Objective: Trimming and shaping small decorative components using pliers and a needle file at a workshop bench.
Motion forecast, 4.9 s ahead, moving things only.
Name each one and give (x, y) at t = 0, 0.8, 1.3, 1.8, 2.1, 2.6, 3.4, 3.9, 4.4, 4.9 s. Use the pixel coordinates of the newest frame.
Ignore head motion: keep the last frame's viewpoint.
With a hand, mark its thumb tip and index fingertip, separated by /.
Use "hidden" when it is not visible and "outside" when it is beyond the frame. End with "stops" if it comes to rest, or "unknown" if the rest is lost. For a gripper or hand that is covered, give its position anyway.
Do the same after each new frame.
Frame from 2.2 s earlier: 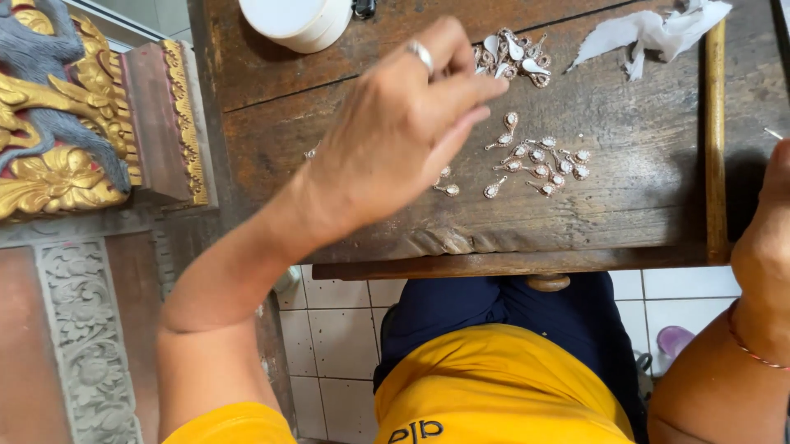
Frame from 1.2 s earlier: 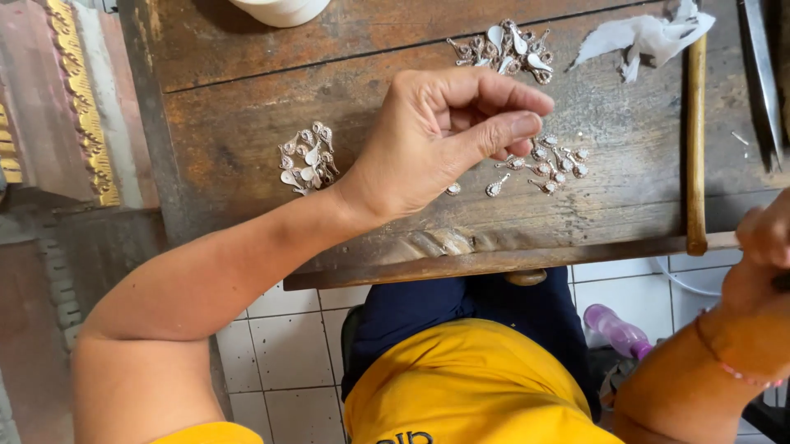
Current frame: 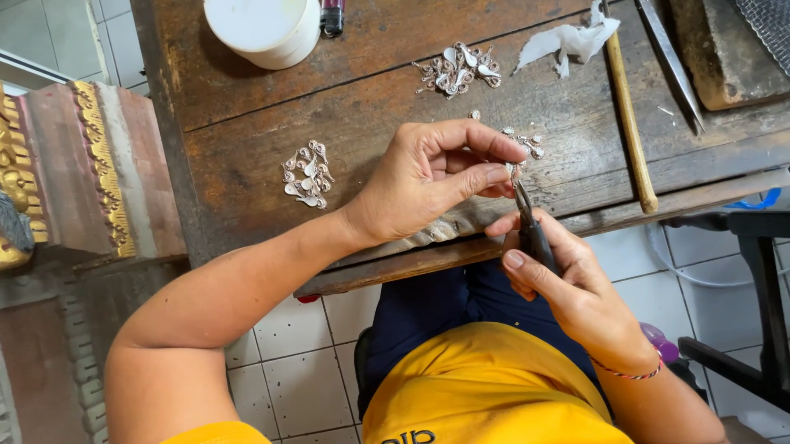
black-handled pliers: (532, 232) (529, 233) (523, 225) (524, 221) (524, 220) (522, 216) (528, 185) stops
small silver teardrop ornament with stem: (511, 170) (507, 175) (500, 162) (501, 159) (502, 160) (501, 157) (490, 142) stops
left hand: (506, 175)/(521, 159) (502, 178)/(513, 162) (497, 170)/(506, 153) (497, 168)/(504, 152) (497, 169)/(504, 152) (495, 165)/(501, 144) (481, 148)/(499, 133) (485, 152)/(498, 137) (488, 156)/(499, 143) (482, 148)/(497, 137)
right hand: (509, 254)/(491, 236) (500, 252)/(489, 241) (493, 242)/(487, 235) (496, 236)/(488, 230) (495, 236)/(485, 226) (493, 231)/(485, 225) (549, 186)/(533, 138) (545, 185)/(530, 136) (542, 194)/(523, 141) (545, 193)/(519, 136)

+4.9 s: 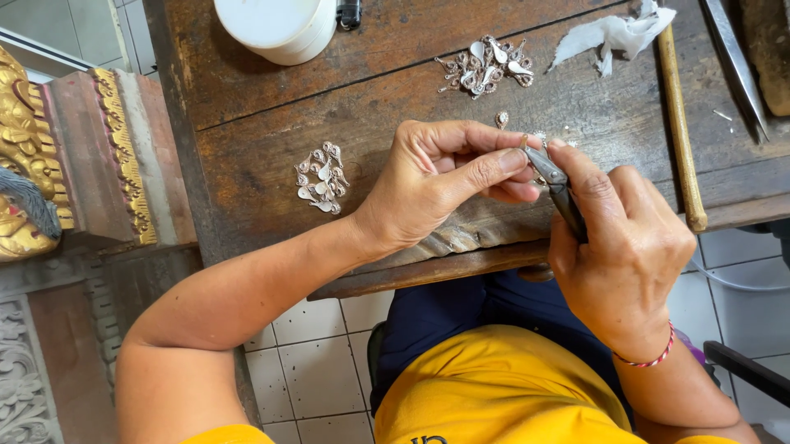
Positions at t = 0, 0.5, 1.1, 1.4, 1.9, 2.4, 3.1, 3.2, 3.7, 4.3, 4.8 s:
black-handled pliers: (560, 191) (559, 189) (594, 175) (588, 159) (588, 155) (594, 150) (590, 154) (595, 154) (564, 177) (546, 177) (544, 177)
small silver teardrop ornament with stem: (526, 148) (522, 142) (515, 133) (511, 149) (534, 150) (528, 152) (518, 132) (517, 131) (501, 121) (504, 132) (505, 131)
left hand: (517, 162)/(534, 147) (520, 158)/(537, 141) (510, 144)/(524, 117) (513, 161)/(511, 140) (523, 159)/(524, 146) (524, 168)/(515, 139) (513, 146)/(528, 115) (513, 147)/(527, 114) (490, 111)/(503, 98) (498, 123)/(507, 108) (496, 120)/(509, 109)
right hand: (582, 206)/(557, 144) (580, 207)/(552, 149) (572, 169)/(579, 128) (549, 151)/(556, 138) (562, 153)/(565, 146) (558, 147)/(571, 133) (556, 148)/(578, 134) (556, 148)/(580, 131) (573, 171)/(567, 130) (564, 173)/(545, 128) (567, 180)/(543, 134)

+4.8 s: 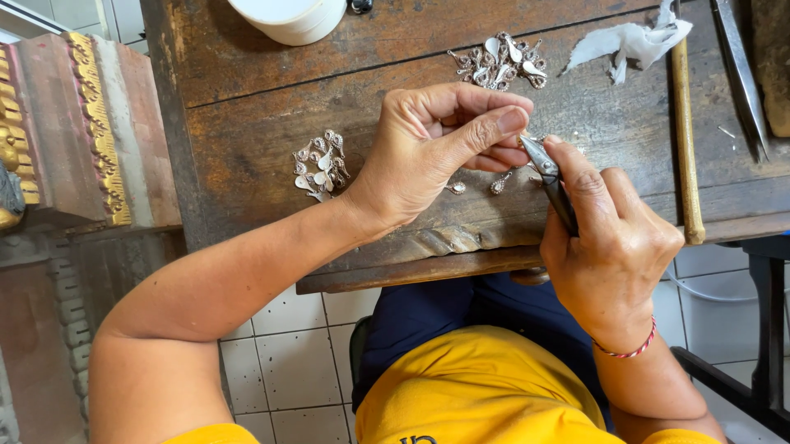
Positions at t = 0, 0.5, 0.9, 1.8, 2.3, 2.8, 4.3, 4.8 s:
black-handled pliers: (552, 183) (548, 183) (547, 180) (543, 176) (539, 171) (548, 164) (663, 186) (632, 172)
small silver teardrop ornament with stem: (522, 133) (520, 132) (518, 130) (517, 127) (516, 119) (525, 111) hidden (528, 110)
left hand: (515, 121)/(526, 111) (515, 122)/(524, 110) (512, 122)/(522, 109) (509, 117)/(520, 106) (507, 110)/(516, 102) (514, 113)/(525, 104) (529, 136)/(530, 124) (527, 133)/(538, 107)
right hand: (574, 187)/(555, 139) (571, 189)/(554, 139) (569, 190)/(551, 137) (566, 186)/(547, 136) (556, 186)/(549, 129) (563, 186)/(553, 126) (621, 172)/(635, 150) (595, 168)/(625, 127)

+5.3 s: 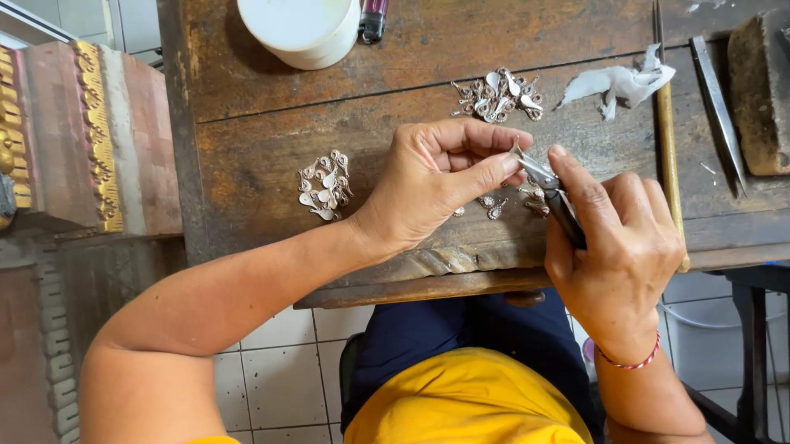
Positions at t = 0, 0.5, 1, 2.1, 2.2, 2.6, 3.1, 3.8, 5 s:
black-handled pliers: (555, 197) (552, 195) (551, 194) (547, 193) (547, 192) (549, 193) (552, 196) (591, 179) (616, 162)
small silver teardrop ornament with stem: (515, 150) (517, 152) (520, 152) (512, 150) (512, 149) (514, 152) (518, 153) (519, 143) (519, 135)
left hand: (516, 165)/(526, 145) (516, 169)/(522, 157) (519, 169)/(528, 153) (511, 164)/(518, 148) (511, 163)/(517, 148) (513, 169)/(521, 153) (515, 169)/(525, 155) (515, 160)/(529, 126) (519, 155)/(527, 133)
right hand: (565, 197)/(559, 149) (567, 196)/(558, 147) (569, 199)/(556, 151) (564, 191)/(547, 150) (561, 191)/(546, 149) (558, 191)/(547, 149) (570, 202)/(548, 153) (577, 184)/(566, 147) (562, 169)/(585, 142)

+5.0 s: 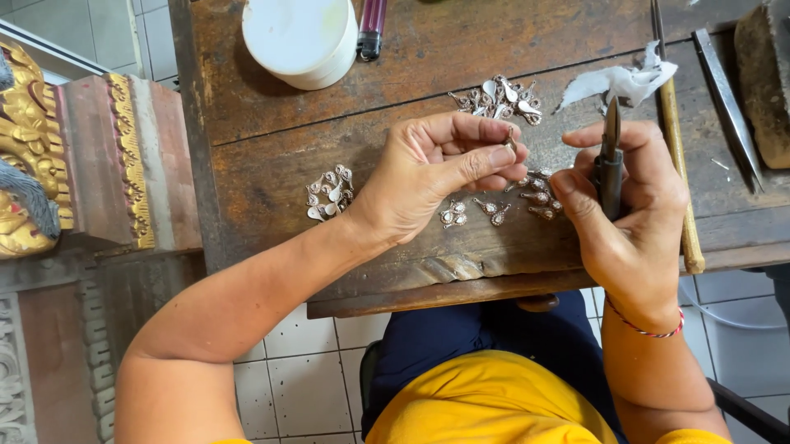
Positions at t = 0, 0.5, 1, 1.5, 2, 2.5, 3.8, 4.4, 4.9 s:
black-handled pliers: (610, 163) (611, 164) (605, 166) (601, 170) (603, 169) (707, 188) (686, 197) (675, 196) (676, 193)
small silver teardrop ornament with stem: (510, 142) (503, 138) (501, 139) (502, 133) (497, 133) (501, 157) hidden hidden hidden
small silver teardrop ornament with stem: hidden hidden hidden hidden hidden hidden (510, 186) (524, 173) (504, 126)
left hand: (510, 161)/(518, 139) (506, 155)/(511, 137) (501, 153)/(501, 134) (501, 146)/(502, 120) (499, 148)/(501, 120) (496, 167)/(508, 152) (511, 197)/(512, 178) (519, 172)/(518, 170) (499, 137)/(508, 112)
right hand: (557, 172)/(578, 144) (556, 171)/(574, 148) (553, 175)/(562, 157) (553, 175)/(557, 160) (553, 175)/(559, 162) (654, 173)/(659, 170) (622, 184)/(638, 177) (615, 184)/(628, 176) (615, 181)/(629, 175)

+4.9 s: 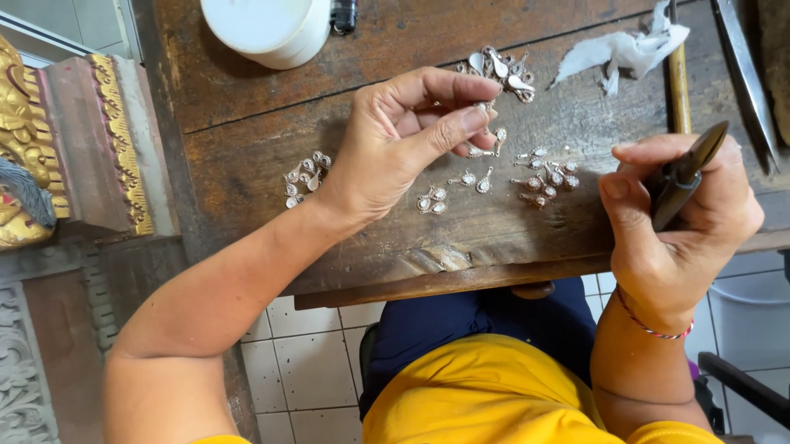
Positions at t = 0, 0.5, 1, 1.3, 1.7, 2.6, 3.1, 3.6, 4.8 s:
black-handled pliers: (683, 180) (673, 181) (671, 185) (667, 189) (652, 196) (768, 186) (654, 191) (560, 183) (553, 179)
small silver teardrop ornament with stem: (489, 109) (485, 109) (486, 135) hidden hidden hidden hidden hidden hidden
small silver teardrop ornament with stem: hidden hidden hidden hidden hidden (509, 137) (491, 135) (496, 135) (499, 140)
left hand: (483, 121)/(494, 92) (483, 126)/(490, 95) (497, 151)/(480, 135) (512, 181)/(489, 183) (500, 134)/(511, 115) (497, 146)/(504, 124) (501, 154)/(507, 136) (501, 155)/(510, 131) (490, 156)/(499, 141)
right hand: (615, 167)/(631, 160) (612, 166)/(626, 159) (608, 169)/(623, 161) (606, 170)/(621, 162) (597, 176)/(610, 169) (678, 173)/(699, 179) (606, 184)/(629, 181) (575, 166)/(555, 123) (573, 182)/(544, 134)

